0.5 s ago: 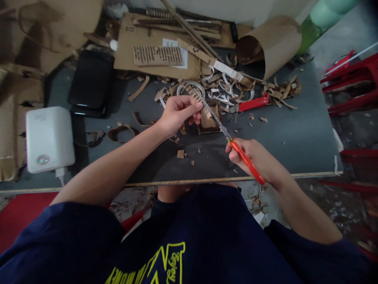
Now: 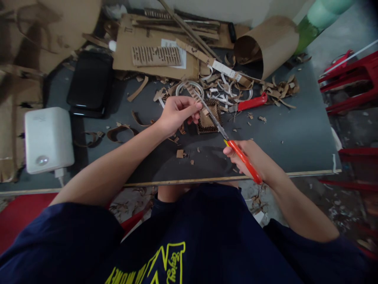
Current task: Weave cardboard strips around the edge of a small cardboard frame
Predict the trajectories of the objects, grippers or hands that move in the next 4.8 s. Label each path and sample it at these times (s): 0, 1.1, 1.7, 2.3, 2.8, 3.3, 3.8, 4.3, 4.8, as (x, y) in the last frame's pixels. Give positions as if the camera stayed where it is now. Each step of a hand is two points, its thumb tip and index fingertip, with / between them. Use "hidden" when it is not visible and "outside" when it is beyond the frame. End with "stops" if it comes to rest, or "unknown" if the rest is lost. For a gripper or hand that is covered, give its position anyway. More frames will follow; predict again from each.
short corrugated cardboard strip: (198, 100) (199, 101) (201, 104) (201, 104) (205, 109) stops
left hand: (207, 104)/(197, 114) (208, 105)/(199, 113) (208, 107)/(197, 113) (208, 106)/(197, 112) (205, 103)/(197, 112) (206, 104)/(196, 112) (202, 102)/(196, 108) (202, 98)/(194, 106) (208, 105)/(198, 112)

